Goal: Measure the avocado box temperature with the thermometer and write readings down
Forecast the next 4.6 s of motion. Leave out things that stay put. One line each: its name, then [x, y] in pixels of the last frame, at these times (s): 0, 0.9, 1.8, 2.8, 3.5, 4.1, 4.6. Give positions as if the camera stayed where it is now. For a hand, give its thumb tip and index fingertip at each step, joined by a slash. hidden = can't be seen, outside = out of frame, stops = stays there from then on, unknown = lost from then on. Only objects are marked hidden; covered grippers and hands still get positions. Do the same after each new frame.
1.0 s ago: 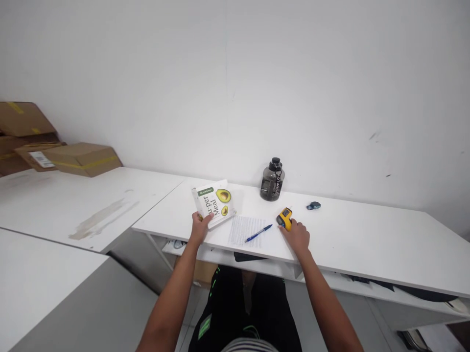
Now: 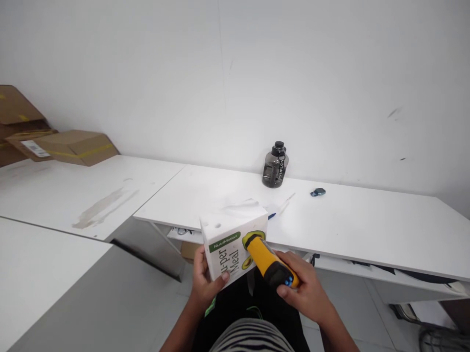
white avocado meal box: [234, 242] [211, 192] [216, 193] stops
yellow infrared thermometer: [272, 264] [286, 241] [293, 217] [291, 213] stops
left hand: [225, 269]/[210, 246] [217, 205]/[200, 200] [221, 212]/[203, 203] [221, 211]/[205, 202] [223, 210]/[201, 198] [230, 218]/[197, 195] [230, 218]/[199, 195]
right hand: [275, 287]/[268, 256] [274, 249]/[278, 239] [288, 226]/[309, 213] [276, 218]/[271, 209] [267, 219]/[270, 219] [269, 211]/[266, 212] [266, 215]/[271, 225]

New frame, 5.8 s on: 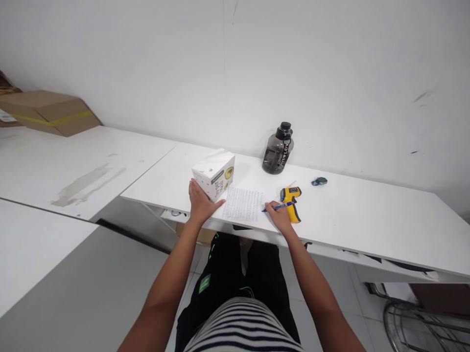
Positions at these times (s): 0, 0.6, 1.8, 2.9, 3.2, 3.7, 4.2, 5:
white avocado meal box: [214, 174] [213, 174] [210, 173] [235, 214] [238, 217] [231, 194] [221, 167] [220, 168]
yellow infrared thermometer: [291, 202] [291, 202] [290, 197] [273, 244] [277, 248] [281, 244] [301, 223] [287, 210]
blue pen: [278, 207] [278, 207] [254, 191] stops
left hand: [225, 201]/[192, 177] [223, 200]/[190, 178] [215, 192]/[198, 185] [221, 226]/[215, 208] [222, 229]/[217, 210] [221, 205]/[213, 198] [224, 186]/[207, 177] [224, 188]/[207, 177]
right hand: [266, 203]/[271, 212] [267, 203]/[271, 213] [284, 202]/[294, 196] [274, 261]/[260, 232] [280, 266]/[266, 235] [277, 256]/[270, 226] [288, 226]/[286, 221] [279, 217]/[287, 206]

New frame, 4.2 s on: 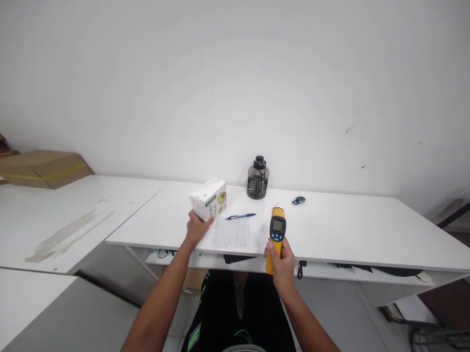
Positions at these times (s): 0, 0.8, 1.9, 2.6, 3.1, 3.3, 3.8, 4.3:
white avocado meal box: [209, 199] [209, 200] [209, 200] [208, 201] [210, 199] [212, 200] [209, 199] [200, 204]
yellow infrared thermometer: [276, 235] [268, 228] [278, 223] [278, 226] [281, 229] stops
blue pen: [241, 216] [241, 216] [241, 216] [241, 216] [236, 215] [241, 203] [263, 224] [251, 231]
right hand: [268, 241]/[269, 239] [263, 236]/[272, 226] [276, 232]/[284, 223] [277, 233]/[284, 223] [249, 217]/[246, 215] [249, 211]/[249, 211] [257, 220]/[256, 218] [256, 224]/[254, 216]

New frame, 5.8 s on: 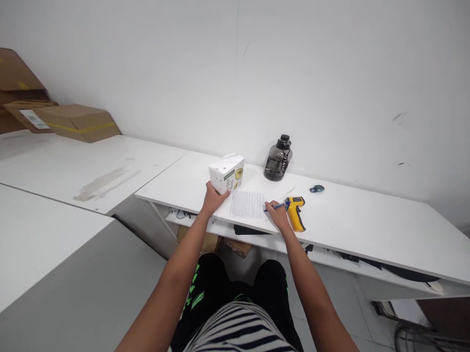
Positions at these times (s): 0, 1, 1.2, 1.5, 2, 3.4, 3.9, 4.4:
blue pen: [278, 207] [278, 206] [278, 206] [279, 206] [280, 207] [281, 210] [258, 207] [261, 197]
right hand: [266, 202]/[271, 211] [268, 202]/[272, 211] [267, 202]/[273, 211] [268, 202]/[274, 210] [270, 200]/[272, 210] [270, 197]/[268, 202] [267, 203]/[265, 197] [267, 200]/[272, 193]

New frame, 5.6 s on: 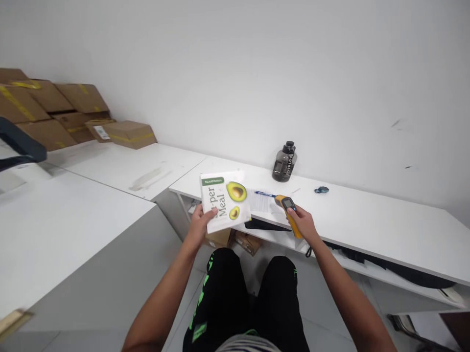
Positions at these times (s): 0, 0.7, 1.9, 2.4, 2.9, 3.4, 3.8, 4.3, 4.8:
white avocado meal box: [225, 199] [246, 234] [237, 230] [225, 196] [235, 178] stops
yellow infrared thermometer: [290, 212] [281, 259] [288, 233] [302, 208] [304, 201] stops
blue pen: [265, 194] [265, 194] [265, 194] [265, 194] [265, 194] [264, 191] [285, 205] [283, 200] [283, 197]
left hand: [218, 209]/[212, 205] [235, 250]/[227, 229] [231, 239]/[223, 233] [228, 208]/[215, 204] [237, 192]/[225, 187] stops
right hand: [288, 209]/[287, 207] [284, 288]/[281, 241] [274, 238]/[293, 213] [294, 215]/[313, 203] [295, 205]/[305, 199] [273, 194]/[271, 194] [276, 198]/[277, 201] [273, 199]/[277, 207] [274, 199]/[278, 207]

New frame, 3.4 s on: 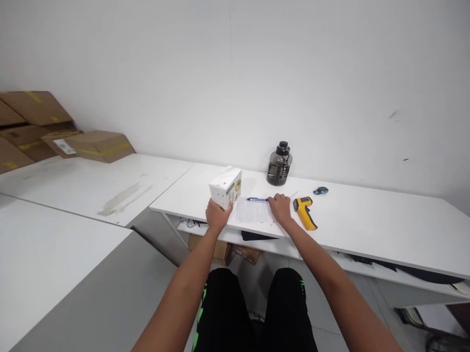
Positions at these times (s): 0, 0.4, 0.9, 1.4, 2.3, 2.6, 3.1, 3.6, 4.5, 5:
white avocado meal box: [225, 187] [226, 188] [225, 188] [225, 188] [224, 190] [224, 190] [224, 188] [225, 187] [236, 235] [244, 261]
yellow infrared thermometer: [304, 211] [304, 211] [304, 211] [304, 211] [304, 211] [304, 211] [304, 211] [302, 206] [282, 298] [289, 323]
blue pen: [259, 199] [283, 215] [283, 209] [281, 207] [279, 207] [279, 208] [272, 212] [272, 216] stops
left hand: [230, 203]/[214, 198] [231, 205]/[213, 196] [230, 205]/[213, 198] [229, 204]/[214, 199] [228, 204]/[212, 198] [228, 204]/[212, 198] [229, 204]/[213, 198] [231, 204]/[214, 198] [226, 253]/[217, 241] [232, 289]/[223, 259]
right hand: [270, 202]/[267, 202] [273, 208]/[274, 210] [271, 208]/[275, 217] [271, 208]/[276, 217] [272, 209]/[276, 217] [271, 209]/[277, 216] [272, 209]/[269, 206] [297, 209]/[305, 205] [292, 316]/[280, 303] [301, 348]/[281, 306]

